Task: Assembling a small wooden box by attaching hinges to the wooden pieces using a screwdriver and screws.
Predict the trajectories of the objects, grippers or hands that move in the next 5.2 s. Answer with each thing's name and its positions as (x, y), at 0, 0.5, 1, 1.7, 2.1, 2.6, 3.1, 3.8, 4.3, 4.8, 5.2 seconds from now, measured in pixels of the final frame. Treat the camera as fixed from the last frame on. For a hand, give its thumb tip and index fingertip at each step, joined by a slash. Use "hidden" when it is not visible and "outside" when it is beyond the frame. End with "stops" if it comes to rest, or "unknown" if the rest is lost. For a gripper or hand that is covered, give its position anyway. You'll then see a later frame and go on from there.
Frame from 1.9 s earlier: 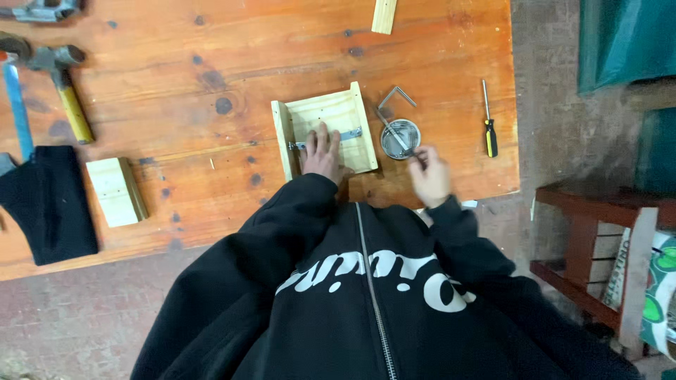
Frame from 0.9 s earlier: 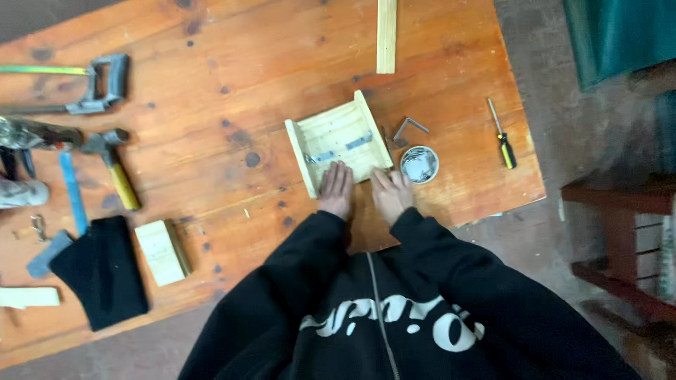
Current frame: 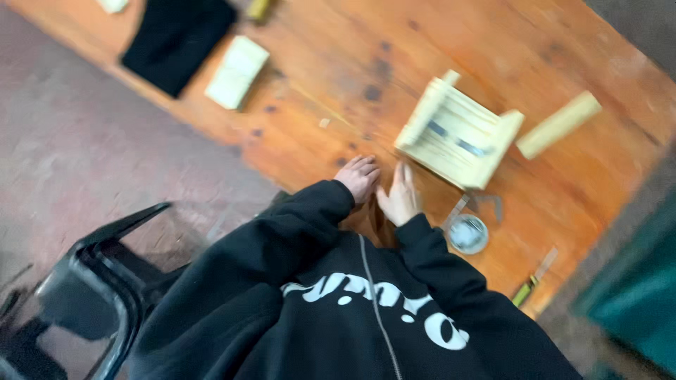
small wooden block: (236, 72) (236, 72) (215, 118) (364, 171) (393, 178) (398, 179) (416, 183) (417, 181) (426, 184) stops
metal hinge bracket: hidden hidden hidden hidden hidden hidden hidden hidden (504, 173) (446, 189) (438, 186)
left hand: (380, 179)/(380, 171) (211, 145)/(197, 129) (203, 153)/(169, 120) (331, 173)/(328, 149) (393, 178)/(388, 167) (389, 179)/(389, 163) (410, 182)/(406, 171) (420, 193)/(406, 173) (428, 195)/(418, 162) (421, 191)/(416, 163) (414, 186)/(419, 167)
right hand: (378, 188)/(401, 160) (258, 166)/(269, 141) (204, 132)/(225, 119) (364, 179)/(379, 172) (398, 191)/(409, 185) (406, 189)/(417, 180) (491, 177)/(494, 173) (489, 166)/(496, 159) (510, 179)/(511, 177) (450, 186)/(453, 186) (440, 193)/(442, 183)

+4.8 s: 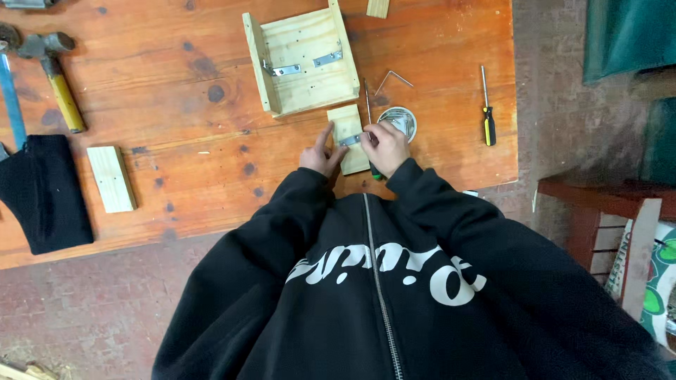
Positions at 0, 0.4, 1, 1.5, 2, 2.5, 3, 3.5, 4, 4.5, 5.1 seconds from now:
small screw: hidden hidden hidden hidden hidden hidden hidden (377, 140) (364, 143) (367, 130) (352, 138)
left hand: (347, 148)/(331, 123) (338, 147)/(333, 126) (339, 145)/(333, 127) (345, 147)/(345, 140) (346, 152)/(347, 146) (343, 152)/(344, 147) (341, 154)/(342, 150) (348, 148)/(345, 137) (363, 145)/(363, 137) (348, 151)/(348, 145) (350, 159)/(349, 143)
right hand: (363, 133)/(365, 131) (366, 141)/(363, 131) (369, 139)/(364, 129) (401, 133)/(401, 124) (383, 135)/(380, 130) (388, 136)/(388, 129) (385, 136)/(385, 133) (379, 139)/(380, 131) (369, 144)/(370, 134) (368, 131)/(369, 127) (358, 139)/(356, 136)

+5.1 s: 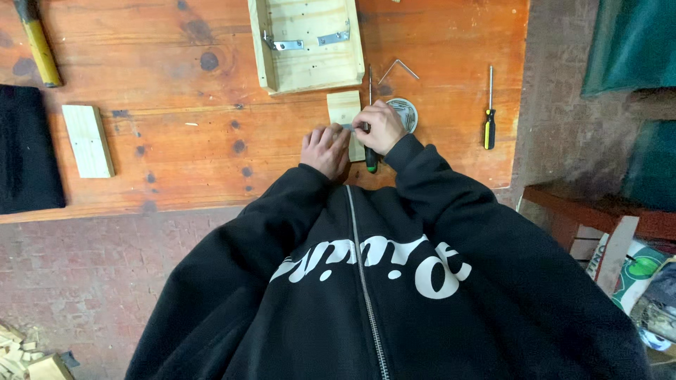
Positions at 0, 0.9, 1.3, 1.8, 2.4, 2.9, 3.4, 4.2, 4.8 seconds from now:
green and black screwdriver: (371, 121) (371, 121) (371, 121) (371, 121) (371, 121) (379, 125) (397, 135) (379, 139) (380, 125)
left hand: (347, 149)/(348, 132) (347, 148)/(348, 133) (346, 150)/(347, 134) (346, 150)/(349, 133) (346, 145)/(347, 134) (356, 132)/(356, 127) stops
right hand: (358, 129)/(356, 126) (356, 128)/(354, 126) (357, 131)/(355, 125) (353, 126)/(360, 127) (370, 128)/(382, 120) (374, 160)/(388, 149) (408, 147)/(411, 134) (386, 146)/(378, 138) (373, 125)/(382, 106)

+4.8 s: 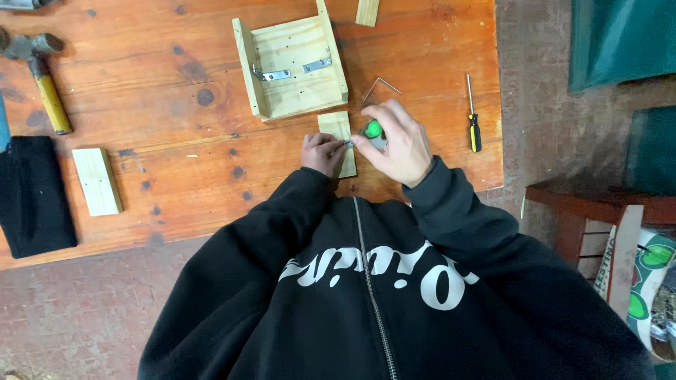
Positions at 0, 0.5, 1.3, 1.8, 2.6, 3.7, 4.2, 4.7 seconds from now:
green and black screwdriver: (365, 134) (366, 142) (347, 152) (345, 141) (350, 144) (354, 151) (358, 152) (351, 147)
left hand: (345, 147)/(343, 142) (341, 150)/(338, 142) (332, 153)/(334, 141) (342, 149)/(337, 134) (338, 141)/(339, 133) stops
right hand: (357, 133)/(364, 115) (358, 142)/(362, 137) (356, 157)/(339, 152) (347, 140)/(336, 130) (354, 152)/(342, 137) (348, 156)/(363, 153) (353, 153)/(365, 149) (356, 154)/(354, 146)

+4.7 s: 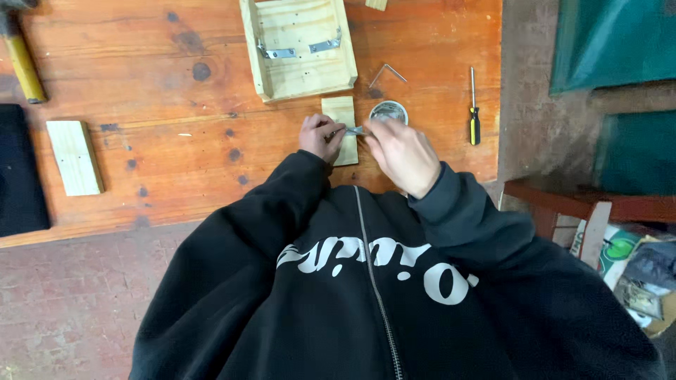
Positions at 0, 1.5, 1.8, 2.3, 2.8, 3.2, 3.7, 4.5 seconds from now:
green and black screwdriver: (368, 131) (379, 132) (426, 115) (381, 120) (381, 110) stops
right hand: (370, 139)/(367, 131) (366, 128)/(386, 136) (429, 108)/(433, 113) (367, 141)/(378, 131) (387, 123)/(388, 118) (382, 116)/(382, 115) (361, 114)/(361, 112) (341, 133)/(342, 134)

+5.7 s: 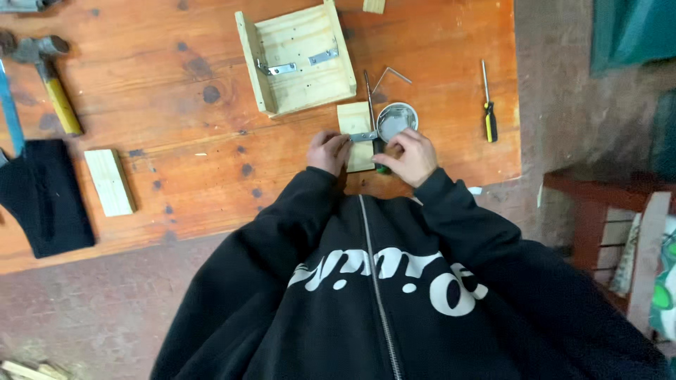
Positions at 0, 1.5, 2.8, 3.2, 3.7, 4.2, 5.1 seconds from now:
green and black screwdriver: (374, 125) (374, 144) (359, 146) (361, 151) (358, 144) stops
right hand: (372, 159)/(390, 149) (385, 146)/(381, 139) (367, 145)/(365, 132) (371, 153)/(370, 144) (361, 148)/(366, 133) (367, 139)/(380, 134) (371, 145)/(381, 139)

